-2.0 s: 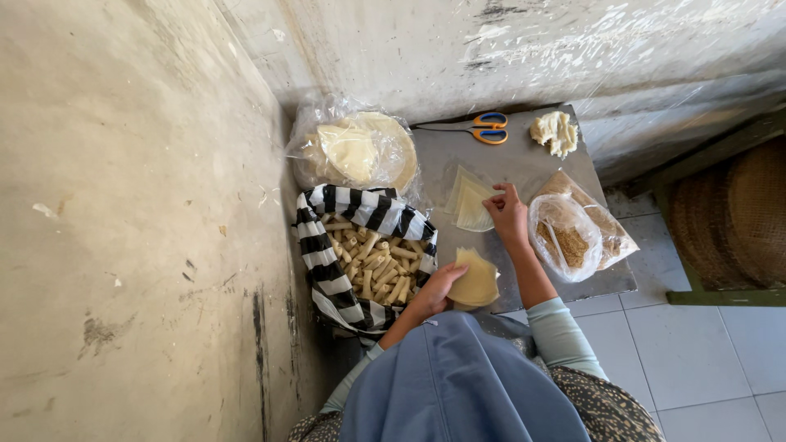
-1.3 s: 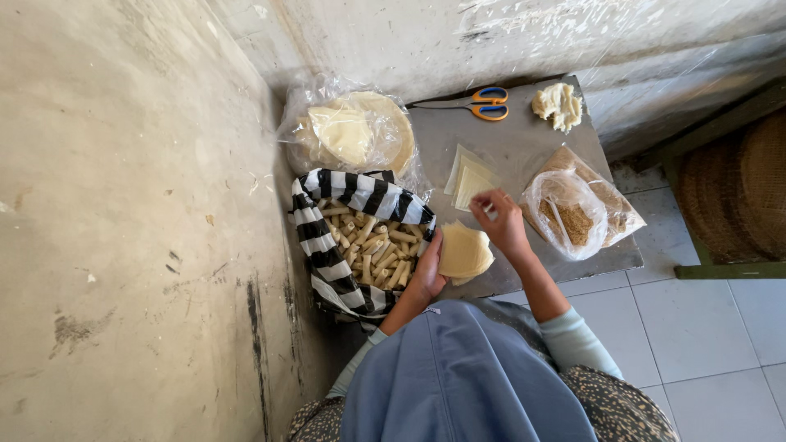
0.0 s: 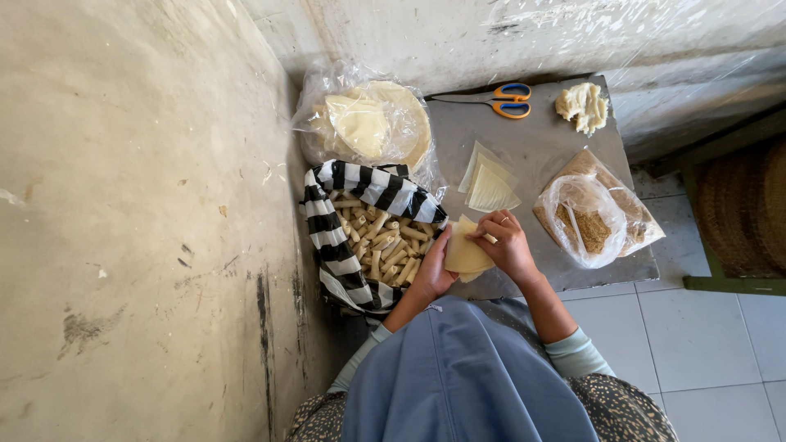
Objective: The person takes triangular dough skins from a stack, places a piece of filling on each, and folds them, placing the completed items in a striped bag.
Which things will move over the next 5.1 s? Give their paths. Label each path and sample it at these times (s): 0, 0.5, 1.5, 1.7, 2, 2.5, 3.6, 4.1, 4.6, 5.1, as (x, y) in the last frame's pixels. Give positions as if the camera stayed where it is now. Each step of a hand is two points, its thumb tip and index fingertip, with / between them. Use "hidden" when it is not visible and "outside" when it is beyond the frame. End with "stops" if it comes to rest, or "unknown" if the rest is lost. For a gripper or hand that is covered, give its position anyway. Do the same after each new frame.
stack of triangular dough skins: (467, 250) (466, 252) (476, 262) (476, 260) (474, 253) (466, 249) (478, 274) (476, 265) (469, 252) (478, 278)
triangular dough skin: hidden (468, 242) (484, 195) (484, 195) (486, 197) (486, 197) hidden hidden hidden hidden
left hand: (445, 230)/(464, 230) (450, 234)/(464, 235) (464, 245)/(475, 248) (460, 240)/(473, 243) (451, 234)/(471, 235) (450, 232)/(468, 234) (468, 249)/(480, 258) (463, 241)/(475, 248) (453, 234)/(468, 237) (477, 256)/(483, 260)
right hand: (470, 239)/(480, 234) (469, 237)/(471, 226) (489, 189)/(498, 178) (486, 190)/(497, 175) (493, 199)/(499, 192) (478, 238)/(479, 227) (495, 207)/(502, 196) (494, 204)/(504, 191) (480, 239)/(481, 230) (493, 227)/(497, 223)

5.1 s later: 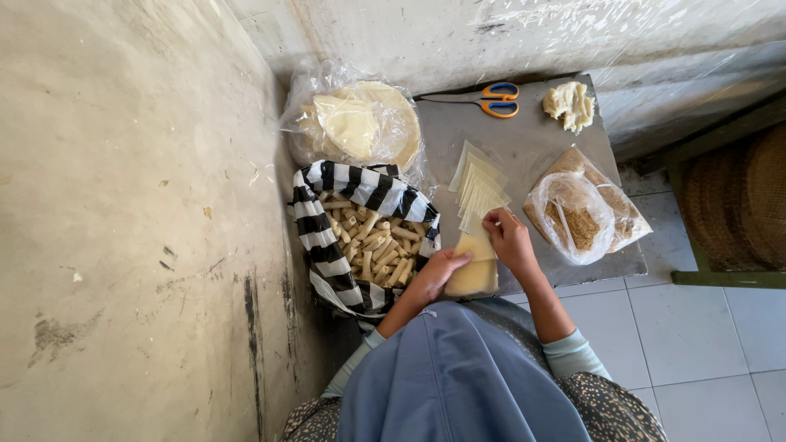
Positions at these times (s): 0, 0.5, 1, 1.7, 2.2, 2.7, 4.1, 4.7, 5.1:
stack of triangular dough skins: (472, 275) (473, 272) (464, 257) (473, 277) (465, 261) (464, 259) (464, 262) (469, 262) (469, 275)
triangular dough skin: (476, 239) (479, 220) (484, 208) hidden hidden hidden hidden hidden hidden
triangular dough skin: hidden hidden hidden hidden hidden hidden (487, 242) (481, 227) hidden
left hand: (470, 253)/(477, 257) (474, 257)/(479, 264) (451, 241)/(464, 242) (470, 259)/(477, 267) (450, 239)/(460, 241) (448, 234)/(465, 242) (460, 250)/(469, 254) (460, 241)/(472, 249) (468, 253)/(477, 259)
right hand: (486, 224)/(489, 219) (489, 211)/(493, 208) (477, 236)/(477, 228) (486, 220)/(492, 218) (489, 219)/(493, 215) (475, 240)/(483, 234) (494, 235)/(507, 228) (478, 243)/(483, 230) (491, 247)/(496, 244)

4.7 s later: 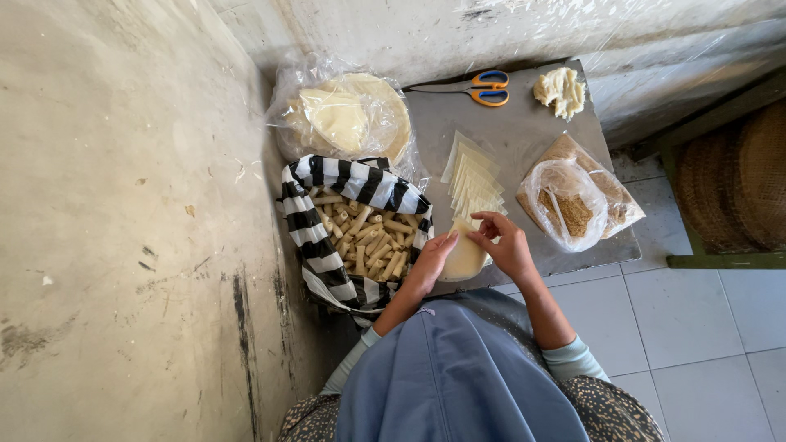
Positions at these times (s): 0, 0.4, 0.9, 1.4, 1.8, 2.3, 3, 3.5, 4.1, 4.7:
stack of triangular dough skins: (463, 254) (464, 268) (453, 258) (442, 241) (453, 247) (375, 211) (465, 215) (439, 93) (427, 103) (427, 103)
triangular dough skin: hidden (479, 256) (483, 253) (483, 240) stops
left hand: (453, 234)/(465, 241) (463, 246)/(472, 251) (455, 246)/(447, 250) (439, 228)/(443, 235) (458, 237)/(462, 232) (370, 202)/(366, 192) (465, 210)/(442, 187) (470, 222)/(451, 200) (474, 224)/(462, 208) (471, 226)/(464, 214)
right hand: (471, 235)/(476, 222) (485, 238)/(489, 235) (491, 238)/(497, 235) (504, 223)/(512, 217) (465, 252)/(463, 226) (479, 236)/(476, 226) (481, 207)/(479, 198) (457, 77)/(455, 75) (584, 77)/(583, 70) (573, 110)/(550, 97)

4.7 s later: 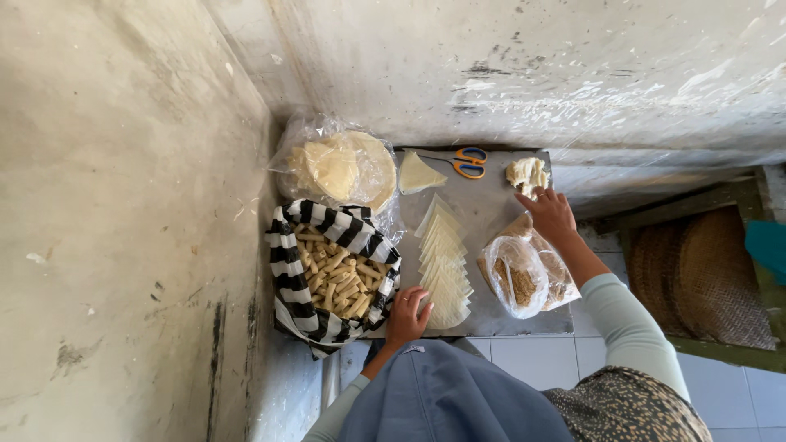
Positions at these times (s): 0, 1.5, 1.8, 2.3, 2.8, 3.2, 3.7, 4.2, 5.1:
left hand: (430, 303)/(425, 290) (413, 292)/(403, 285) (415, 293)/(405, 284) (449, 312)/(411, 277) stops
right hand: (538, 206)/(520, 190) (556, 184)/(544, 170) (536, 210)/(526, 205) (450, 287)/(439, 289) (459, 307)/(435, 283) (466, 296)/(438, 278) (468, 294)/(432, 295) (462, 285)/(426, 287) (458, 253)/(424, 254)

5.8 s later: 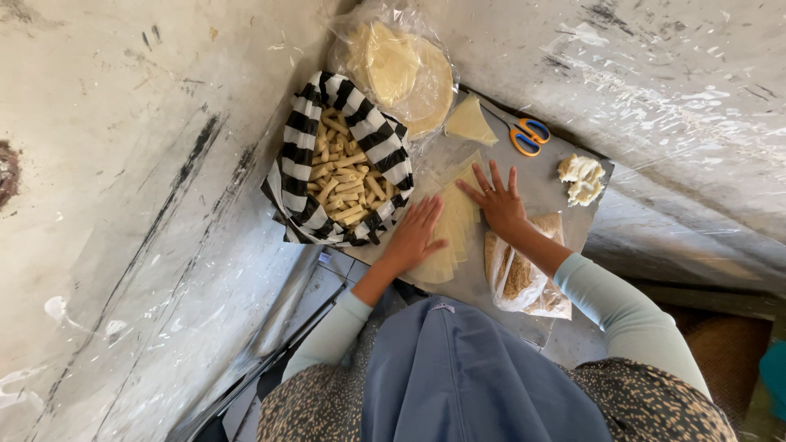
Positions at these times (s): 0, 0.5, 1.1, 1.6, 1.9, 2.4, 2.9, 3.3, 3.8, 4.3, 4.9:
left hand: (449, 244)/(438, 201) (448, 216)/(445, 189) (444, 209)/(445, 189) (449, 211)/(446, 187) (449, 211)/(447, 188) (449, 211)/(446, 190) (448, 212)/(445, 189) (449, 213)/(446, 191) (447, 211)/(445, 189) (450, 221)/(444, 189) (433, 261)/(444, 191)
right hand: (488, 201)/(459, 180) (495, 190)/(461, 175) (503, 184)/(477, 161) (581, 197)/(571, 163) (588, 199)/(586, 172) (511, 208)/(482, 180) (499, 197)/(479, 178) (497, 198)/(462, 178) (504, 170)/(474, 152) (480, 240)/(450, 222) (471, 255)/(442, 235)

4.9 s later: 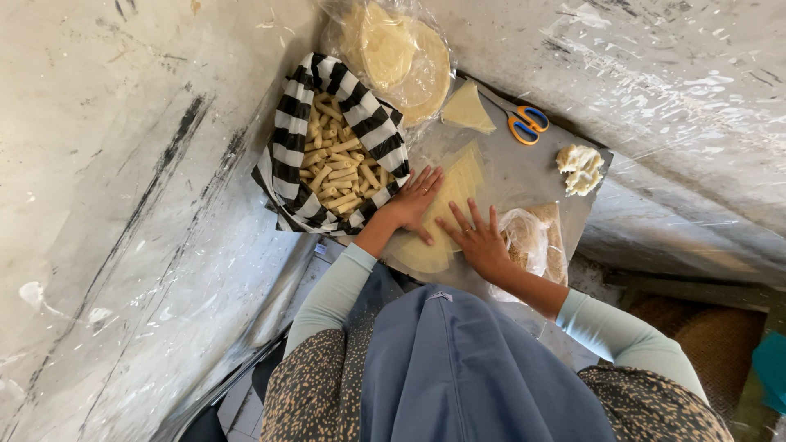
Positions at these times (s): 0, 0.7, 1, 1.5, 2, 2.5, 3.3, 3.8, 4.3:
right hand: (468, 239)/(438, 220) (490, 189)/(457, 165) (495, 170)/(468, 142) (498, 166)/(477, 137) (483, 178)/(455, 151) (489, 170)/(475, 141) (453, 247)/(433, 217) (454, 253)/(425, 230) (454, 260)/(442, 240)

